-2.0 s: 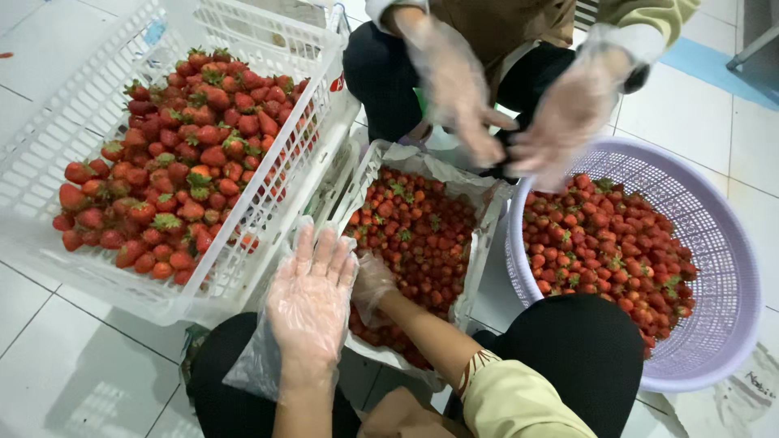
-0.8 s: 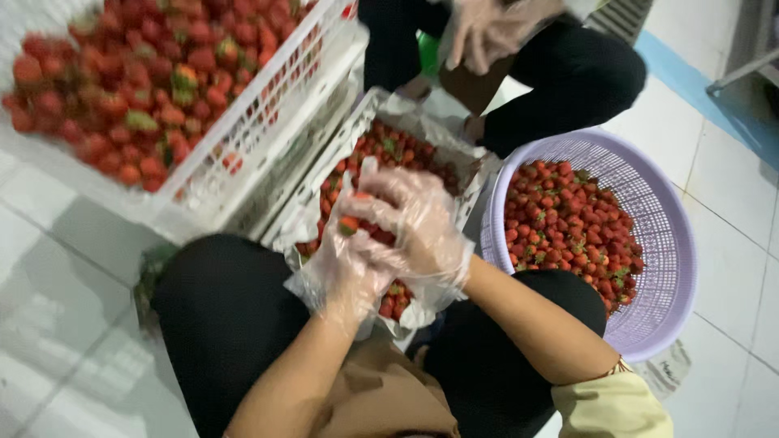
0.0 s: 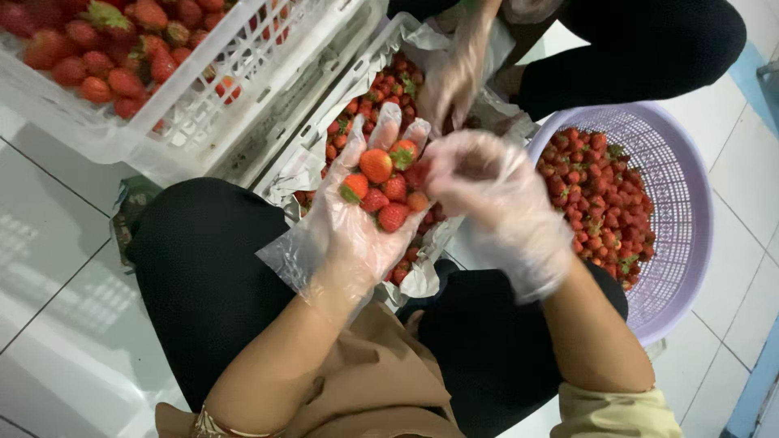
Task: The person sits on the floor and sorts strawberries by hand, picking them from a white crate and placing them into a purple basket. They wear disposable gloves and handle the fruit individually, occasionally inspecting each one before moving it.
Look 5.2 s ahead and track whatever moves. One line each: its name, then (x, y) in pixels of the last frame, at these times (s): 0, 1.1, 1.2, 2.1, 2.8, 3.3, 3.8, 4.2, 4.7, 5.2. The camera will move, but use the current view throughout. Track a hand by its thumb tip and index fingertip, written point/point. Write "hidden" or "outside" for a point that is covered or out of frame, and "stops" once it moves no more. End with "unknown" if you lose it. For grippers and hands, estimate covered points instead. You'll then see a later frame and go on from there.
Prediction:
handful of strawberries: (386, 186) (403, 201) (399, 201) (413, 215) (413, 211) (411, 225) (410, 215) (396, 205) (407, 218) (398, 215)
small bunch of orange-red strawberries: (403, 155) (453, 154) (489, 144) (439, 159) (515, 158) (423, 181) (493, 165) hidden hidden hidden
red strawberry with green cap: (419, 174) (439, 190) (435, 189) (442, 203) (441, 201) (440, 201) (440, 202) (425, 184) (447, 202) (506, 175)
left hand: (349, 139)/(390, 117) (378, 149)/(421, 131) (376, 150)/(418, 128) (391, 153)/(430, 147) (395, 158)/(430, 143) (392, 173)/(422, 170) (384, 152)/(432, 139) (357, 148)/(410, 116) (383, 148)/(455, 138) (372, 151)/(443, 133)
right hand: (434, 185)/(432, 163) (465, 158)/(466, 155) (512, 124)/(481, 109) (435, 160)/(431, 163) (557, 135)/(500, 106) (405, 203)/(413, 165) (507, 159)/(486, 123) (599, 176)/(612, 151) (451, 226)/(439, 200) (535, 157)/(489, 146)

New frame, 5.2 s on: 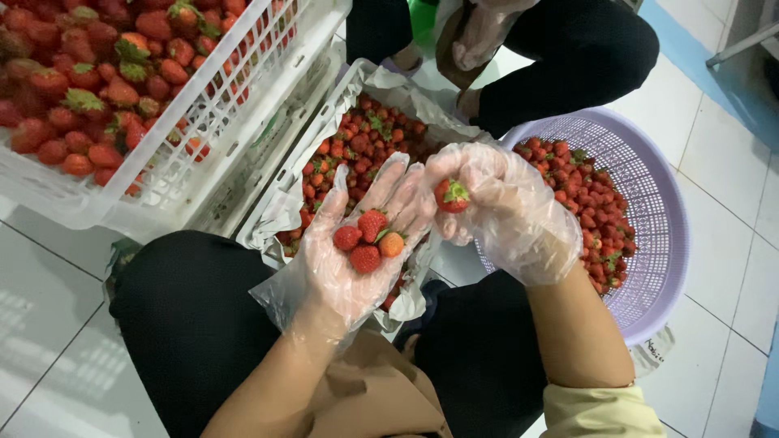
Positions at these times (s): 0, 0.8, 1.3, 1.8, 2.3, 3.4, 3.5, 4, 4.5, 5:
handful of strawberries: (368, 241) (363, 240) (360, 239) (356, 236) (346, 234) (348, 230) (348, 232) (366, 238) (352, 243) (350, 234)
red strawberry with green cap: (452, 195) (422, 162) (437, 160) hidden hidden hidden hidden hidden hidden hidden
left hand: (336, 186)/(400, 162) (330, 188)/(389, 163) (329, 191)/(382, 161) (328, 195)/(377, 168) (315, 190)/(362, 155) (318, 187)/(368, 153) (318, 189)/(369, 151) (339, 189)/(391, 166) (331, 190)/(387, 160) (334, 189)/(384, 162)
right hand: (472, 177)/(435, 171) (434, 152)/(421, 139) (450, 152)/(435, 145) (374, 249)/(375, 224) (386, 226)/(380, 224) (426, 218)/(399, 192) (432, 193)/(419, 143) (378, 238)/(365, 221) (453, 147)/(424, 174) (375, 259)/(388, 228)

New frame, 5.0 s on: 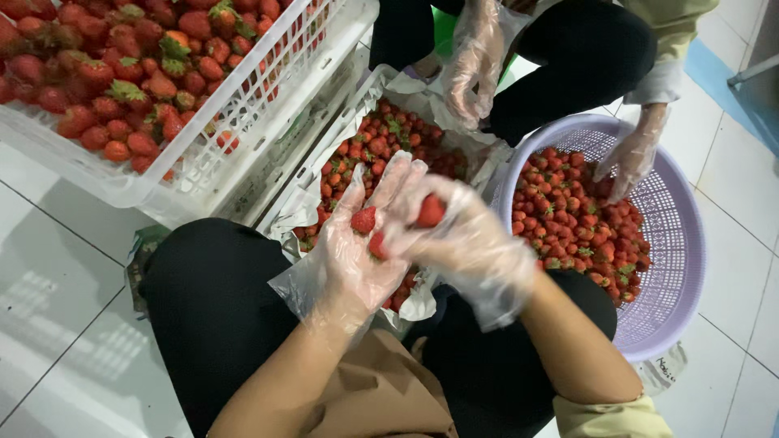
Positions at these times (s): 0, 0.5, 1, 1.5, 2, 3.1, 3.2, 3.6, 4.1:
handful of strawberries: (368, 227) (363, 220) (367, 216) (373, 207) (401, 224) hidden hidden hidden hidden
left hand: (354, 183)/(402, 160) (355, 185)/(396, 159) (350, 188)/(395, 165) (351, 181)/(392, 158) (375, 189)/(392, 158) (286, 169)/(319, 135) (280, 170)/(313, 132) (284, 173)/(314, 131) (301, 171)/(326, 136)
right hand: (394, 248)/(407, 220) (441, 175)/(418, 184) (438, 175)/(413, 189) (413, 181)/(404, 181) (402, 207)/(407, 188) (549, 207)/(575, 173) (530, 200)/(552, 158) (336, 255)/(338, 208) (338, 248)/(347, 209)

